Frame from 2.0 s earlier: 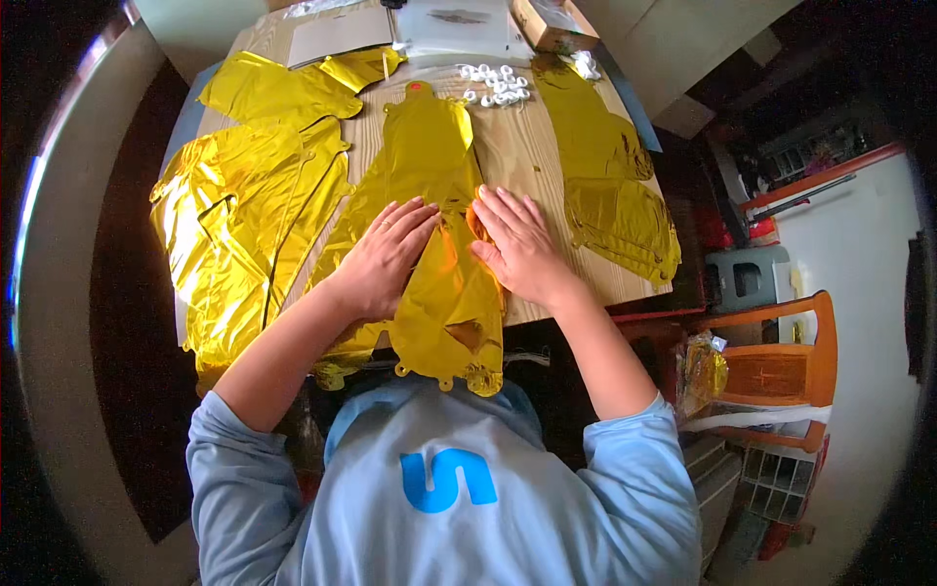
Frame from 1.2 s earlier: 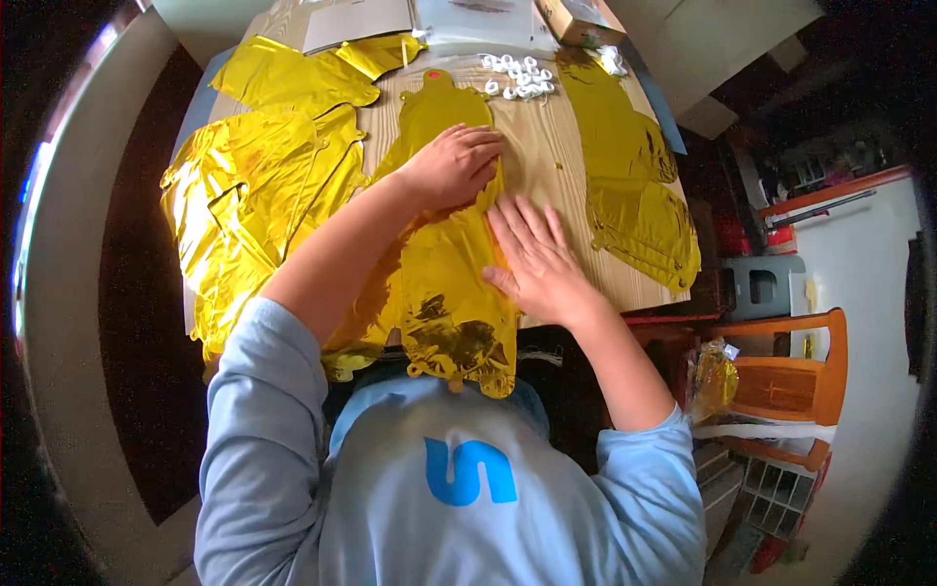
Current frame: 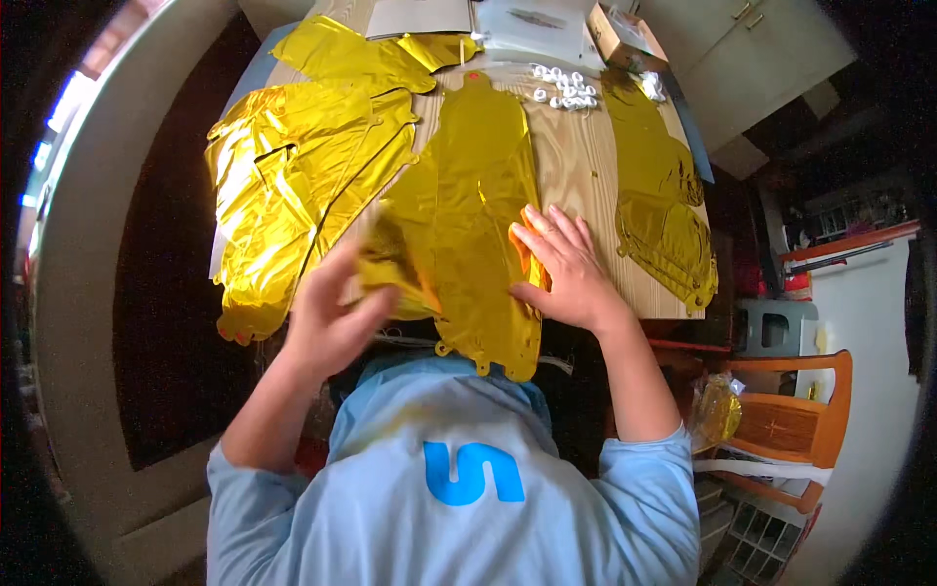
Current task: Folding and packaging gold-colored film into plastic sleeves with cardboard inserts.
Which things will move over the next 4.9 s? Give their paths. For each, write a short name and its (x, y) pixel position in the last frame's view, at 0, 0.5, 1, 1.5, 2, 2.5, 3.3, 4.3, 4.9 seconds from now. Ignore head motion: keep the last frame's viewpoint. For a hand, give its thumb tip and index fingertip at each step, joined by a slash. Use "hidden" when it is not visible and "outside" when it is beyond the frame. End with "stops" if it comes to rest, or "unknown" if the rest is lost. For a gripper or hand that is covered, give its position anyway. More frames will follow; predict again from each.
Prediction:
gold foil letter balloon: (471, 223) (484, 228) (494, 227) (494, 228) (487, 223) (494, 216) (490, 204) (490, 204) (491, 216)
cardboard insert printed FALL: (419, 16) (419, 16) (419, 16) (419, 16) (419, 16) (419, 16) (401, 18) outside (429, 77)
left hand: (396, 297)/(398, 264) (432, 250)/(444, 220) (450, 258)/(464, 216) (446, 247)/(457, 210) (435, 170)/(435, 131) (466, 237)/(450, 172) (352, 61)/(345, 62) (336, 14)/(347, 17) (445, 323)/(454, 270)
right hand: (515, 289)/(520, 228) (531, 284)/(520, 229) (453, 314)/(449, 281) (442, 316)/(439, 281) (430, 334)/(435, 289) (465, 300)/(455, 269) (439, 45)/(439, 42) outside (580, 165)/(574, 118)

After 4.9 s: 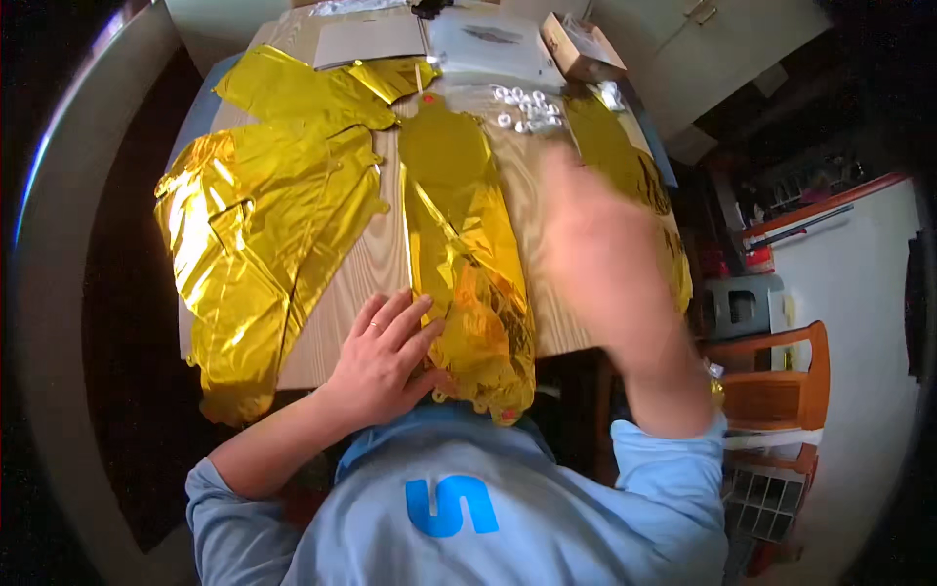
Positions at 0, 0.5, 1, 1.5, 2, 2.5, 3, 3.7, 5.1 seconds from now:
gold foil letter balloon: (466, 256) (473, 366) (473, 385) (467, 391) (473, 388) (465, 311) (467, 321) (479, 295) (459, 269)
cardboard insert printed FALL: (397, 118) (459, 294) (472, 294) (470, 300) (468, 298) (465, 299) (468, 317) (486, 327) (468, 298)
left hand: (438, 376)/(439, 323) (394, 405)/(405, 372) (400, 373)/(426, 332) (415, 369)/(424, 351) (416, 367)/(425, 350) (421, 354)/(396, 298) (415, 385)/(409, 327) (460, 396)/(428, 312) (433, 334)/(416, 242)
right hand: (567, 209)/(557, 157) (543, 355)/(512, 314) (515, 394)/(505, 379) (509, 400)/(496, 385) (523, 358)/(512, 338) (513, 326)/(538, 306) (472, 374)/(472, 350) (535, 356)/(519, 353) (478, 370)/(472, 348)

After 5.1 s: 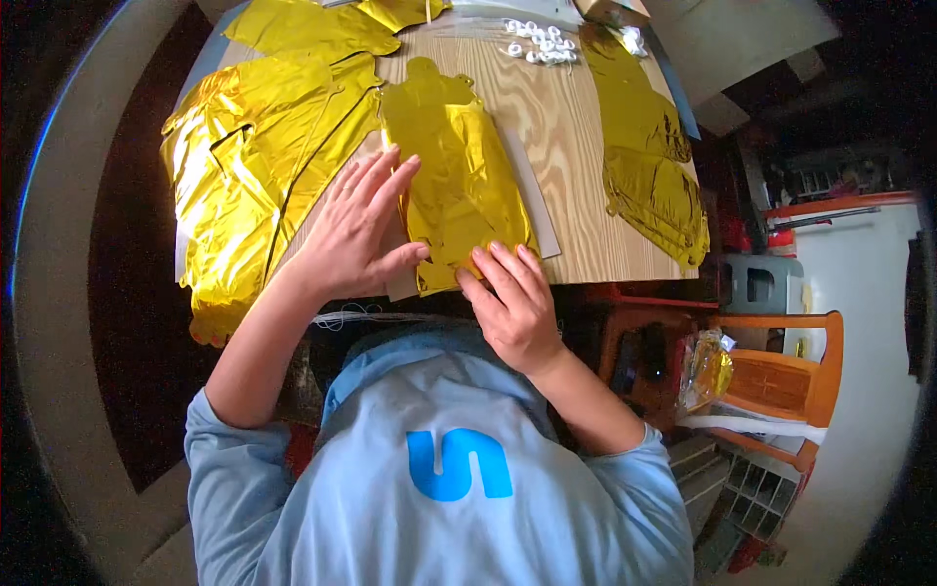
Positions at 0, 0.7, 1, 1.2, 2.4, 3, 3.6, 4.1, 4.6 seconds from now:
gold foil letter balloon: (454, 183) (448, 195) (444, 190) (439, 184) (439, 202) (465, 172) (463, 177) (460, 185) (459, 185)
cardboard insert printed FALL: (461, 212) (454, 227) (455, 219) (447, 210) (448, 231) (465, 209) stops
left hand: (424, 252)/(411, 156) (415, 285)/(413, 183) (418, 291)/(420, 195) (417, 315)/(439, 260) (379, 304)/(397, 273) (446, 281)/(465, 258) (406, 289)/(422, 267) (404, 303)/(421, 278) (402, 306)/(424, 279)
right hand: (472, 297)/(466, 271) (491, 301)/(487, 279) (491, 296)/(486, 274) (490, 286)/(482, 268) (494, 289)/(488, 267) (491, 268)/(494, 246) (488, 281)/(488, 253) (455, 328)/(440, 278) (438, 336)/(444, 264)

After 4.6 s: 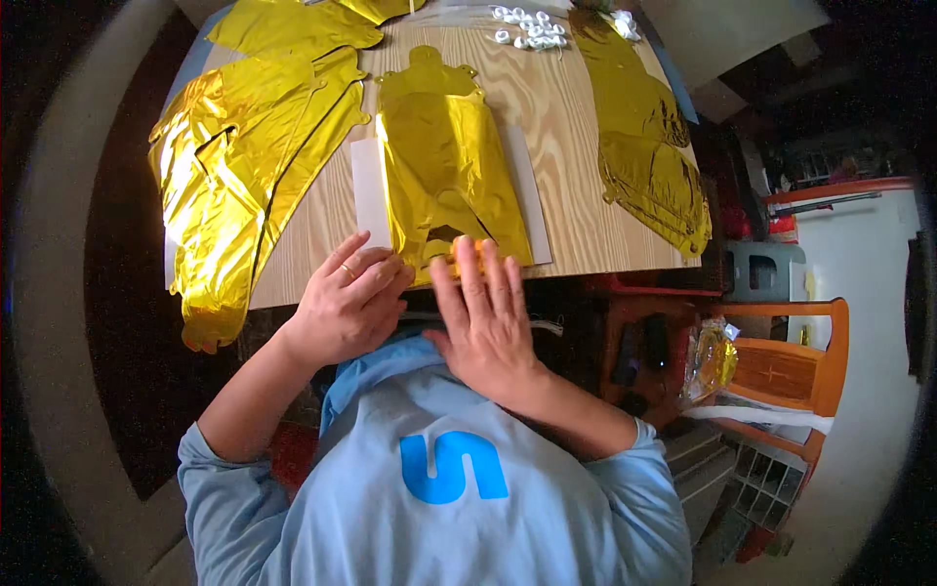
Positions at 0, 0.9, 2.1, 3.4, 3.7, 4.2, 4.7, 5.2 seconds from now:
gold foil letter balloon: (447, 176) (444, 150) (437, 183) (447, 180) (452, 182) (453, 186) (452, 181) (444, 188)
cardboard insert printed FALL: (451, 202) (450, 199) (444, 207) (450, 243) (451, 241) (451, 242) (456, 239) (459, 238)
left hand: (392, 305)/(414, 276) (480, 267)/(520, 203) (430, 290)/(454, 246) (447, 312)/(453, 230) (430, 314)/(428, 228) (423, 313)/(428, 260) (413, 298)/(401, 237) (417, 247)/(375, 185)
right hand: (431, 334)/(433, 259) (441, 321)/(410, 280) (532, 239)/(529, 262) (520, 292)/(517, 265) (541, 280)/(547, 270) (543, 262)/(543, 275) (526, 244)/(533, 220) (535, 242)/(538, 209)

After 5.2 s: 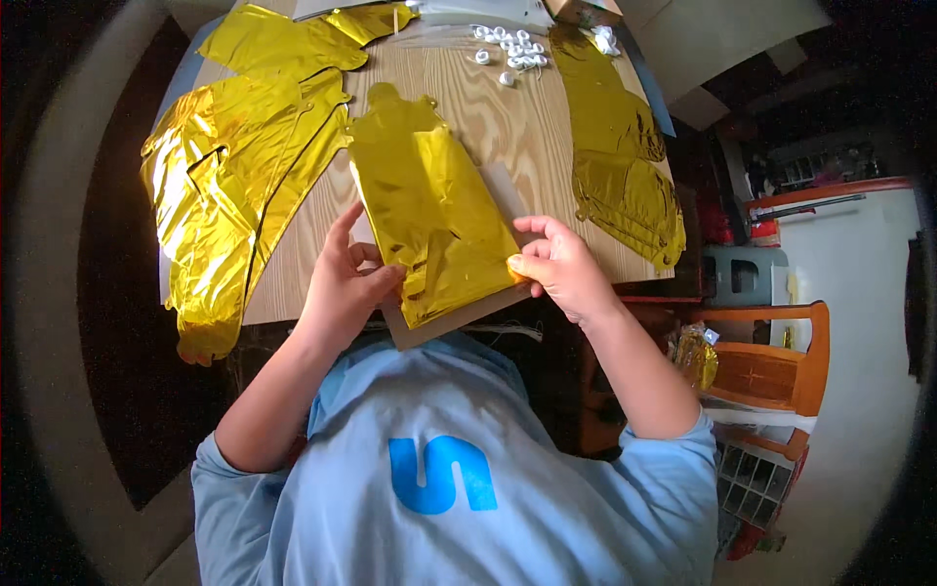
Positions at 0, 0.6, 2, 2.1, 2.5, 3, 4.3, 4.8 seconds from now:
gold foil letter balloon: (425, 209) (429, 198) (438, 187) (439, 187) (430, 188) (432, 184) (431, 187) (425, 183)
left hand: (399, 267)/(360, 206) (394, 248)/(349, 186) (447, 343)/(466, 278) (454, 345)/(473, 279) (451, 355)/(459, 286) (434, 322)/(439, 244) (440, 270)/(456, 216) (458, 304)/(468, 223)
right hand: (510, 260)/(514, 227) (523, 247)/(526, 213) (516, 260)/(507, 232) (515, 261)/(505, 232) (455, 326)/(458, 267) (441, 339)/(437, 270) (484, 253)/(490, 206) (456, 239)/(468, 177)

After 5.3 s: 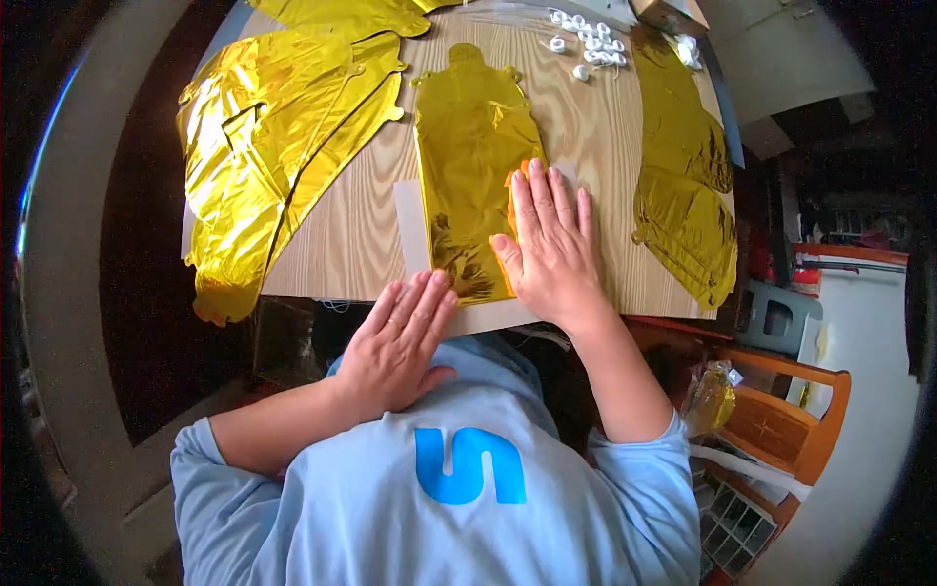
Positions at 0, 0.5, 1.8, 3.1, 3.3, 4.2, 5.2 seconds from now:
gold foil letter balloon: (474, 179) (483, 178) (462, 302) (471, 357) (470, 389) (495, 252) (466, 292)
cardboard insert printed FALL: (486, 246) (491, 244) (457, 353) (464, 394) (466, 413) (482, 273) (472, 298)
left hand: (450, 373)/(450, 292) (500, 249)/(478, 164) (395, 333)/(359, 211) (392, 342)/(406, 315) (388, 374)/(388, 355) (488, 238)/(497, 193) (512, 239)/(501, 217)
right hand: (498, 236)/(523, 172) (497, 238)/(524, 172) (537, 364)/(526, 322) (554, 357)/(550, 330) (560, 384)/(559, 375) (547, 209)/(558, 190) (518, 332)/(523, 322)

